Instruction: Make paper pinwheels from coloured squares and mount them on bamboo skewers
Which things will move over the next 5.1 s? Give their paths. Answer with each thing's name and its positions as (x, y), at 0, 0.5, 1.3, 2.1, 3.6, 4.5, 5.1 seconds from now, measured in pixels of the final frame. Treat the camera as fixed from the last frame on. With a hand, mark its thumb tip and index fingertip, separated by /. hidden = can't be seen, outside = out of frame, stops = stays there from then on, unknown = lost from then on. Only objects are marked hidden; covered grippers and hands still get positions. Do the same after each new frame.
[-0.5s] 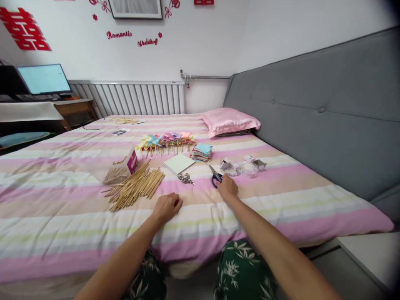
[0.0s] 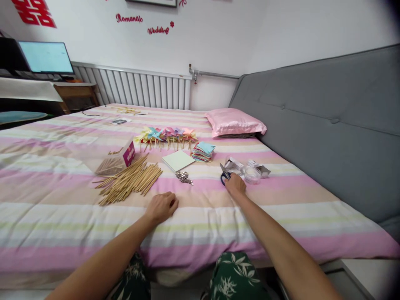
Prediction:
small blue-topped stack of paper squares: (204, 149) (204, 149) (199, 149) (205, 171) (208, 176) (204, 178) (204, 178)
light blue pinwheel paper square: (205, 148) (205, 148) (199, 147) (205, 168) (208, 173) (208, 175) (207, 178)
left hand: (177, 199)/(173, 205) (176, 199)/(172, 205) (175, 199)/(172, 205) (176, 199)/(173, 204) (176, 198)/(172, 203) (176, 198)/(172, 204) (193, 200)/(196, 191)
right hand: (227, 179)/(231, 177) (210, 156)/(213, 154) (201, 151)/(204, 149) (212, 175)/(207, 169) (211, 180)/(210, 178) (224, 179)/(222, 175) (220, 182)/(218, 177)

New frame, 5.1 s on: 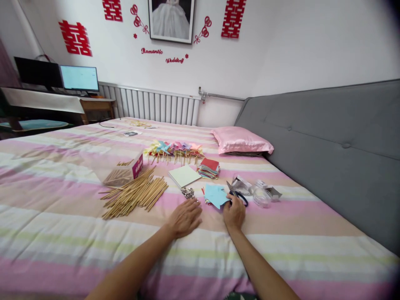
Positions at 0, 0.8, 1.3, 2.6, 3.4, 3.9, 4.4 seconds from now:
light blue pinwheel paper square: (216, 196) (214, 196) (214, 196) (214, 196) (213, 196) (218, 193) (221, 173)
left hand: (201, 220)/(204, 210) (199, 220)/(201, 206) (199, 220)/(200, 206) (197, 219)/(198, 207) (197, 219)/(199, 209) (199, 218)/(201, 210) (195, 181)/(198, 188)
right hand: (230, 202)/(227, 196) (227, 202)/(224, 196) (227, 202)/(223, 196) (226, 203)/(222, 198) (223, 202)/(220, 197) (228, 197)/(226, 194) (230, 174)/(228, 177)

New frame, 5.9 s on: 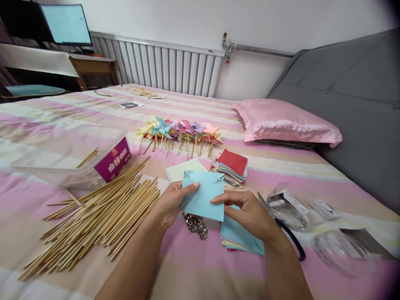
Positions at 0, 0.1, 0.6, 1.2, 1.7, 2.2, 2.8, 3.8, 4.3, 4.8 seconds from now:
light blue pinwheel paper square: (203, 195) (204, 197) (207, 203) (208, 201) (209, 201) (209, 202) (207, 193) (207, 195) (207, 199) (209, 200)
left hand: (202, 184)/(206, 186) (204, 186)/(207, 187) (209, 192)/(209, 197) (210, 191)/(210, 197) (211, 192)/(213, 199) (214, 196)/(215, 201) (209, 189)/(209, 195) (188, 169)/(205, 187) (206, 187)/(210, 197) (211, 190)/(211, 201)
right hand: (221, 206)/(210, 204) (222, 209)/(210, 208) (218, 218)/(214, 216) (212, 204)/(217, 212) (213, 201)/(219, 210) (212, 202)/(220, 210) (224, 186)/(232, 170) (219, 197)/(219, 199) (217, 195)/(221, 206) (217, 195)/(223, 207)

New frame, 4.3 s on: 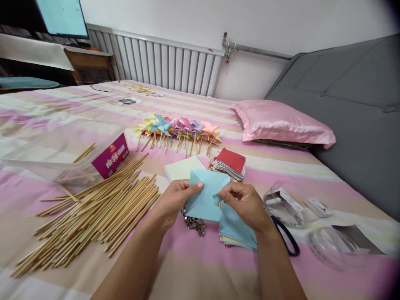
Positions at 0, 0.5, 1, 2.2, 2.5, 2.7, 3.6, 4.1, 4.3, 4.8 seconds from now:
light blue pinwheel paper square: (207, 195) (208, 196) (209, 197) (209, 198) (208, 195) (207, 193) (210, 195) (205, 190) (195, 182) (193, 181)
left hand: (206, 183)/(209, 193) (211, 186)/(210, 197) (214, 190)/(212, 198) (216, 198)/(213, 194) (213, 192)/(211, 191) (213, 190)/(211, 188) (216, 196)/(213, 186) (211, 188)/(206, 182) (198, 179)/(192, 174) (195, 178)/(190, 174)
right hand: (217, 192)/(220, 203) (216, 191)/(222, 204) (216, 191)/(223, 203) (214, 192)/(221, 202) (213, 192)/(220, 174) (212, 191)/(222, 162) (214, 191)/(218, 168) (214, 189)/(220, 166) (224, 182)/(227, 168) (206, 200)/(198, 194)

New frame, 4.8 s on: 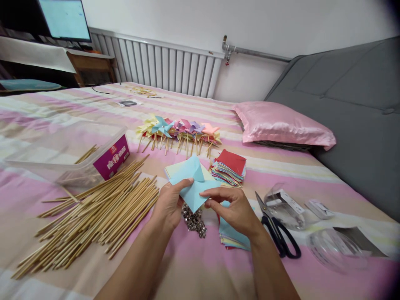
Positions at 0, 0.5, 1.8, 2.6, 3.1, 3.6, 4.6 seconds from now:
light blue pinwheel paper square: (194, 182) (197, 182) (203, 179) (201, 181) (210, 185) (209, 200) (206, 195)
left hand: (196, 179)/(190, 175) (200, 180)/(195, 177) (211, 183)/(204, 176) (205, 181)/(200, 175) (208, 180)/(208, 178) (216, 197)/(211, 199) (209, 192)/(209, 189)
right hand: (207, 202)/(199, 195) (205, 197)/(205, 198) (212, 184)/(215, 191) (208, 188)/(217, 170) (216, 184)/(220, 172) (213, 195)/(213, 179) (221, 182)/(226, 171)

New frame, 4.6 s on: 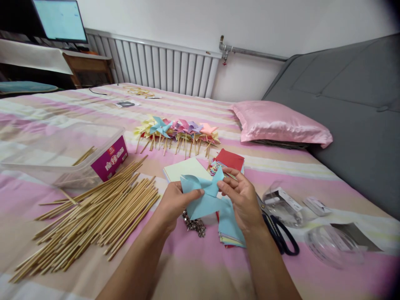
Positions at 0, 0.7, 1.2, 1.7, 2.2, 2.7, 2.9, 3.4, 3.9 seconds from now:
light blue pinwheel paper square: (204, 195) (192, 182) (196, 182) (199, 180) stops
left hand: (207, 191)/(208, 189) (192, 177)/(188, 176) (198, 181)/(195, 181) (201, 182)/(198, 183) (205, 184)/(204, 181) (207, 184)/(205, 182) (207, 185)/(205, 183) (206, 183)/(204, 181) (204, 180)/(202, 178)
right hand: (218, 181)/(224, 170) (201, 206)/(195, 194) (199, 200)/(198, 197) (203, 185)/(203, 191) (205, 183)/(207, 190) (206, 184)/(207, 191) (206, 184)/(208, 191) (205, 184)/(207, 192) (209, 183)/(222, 167)

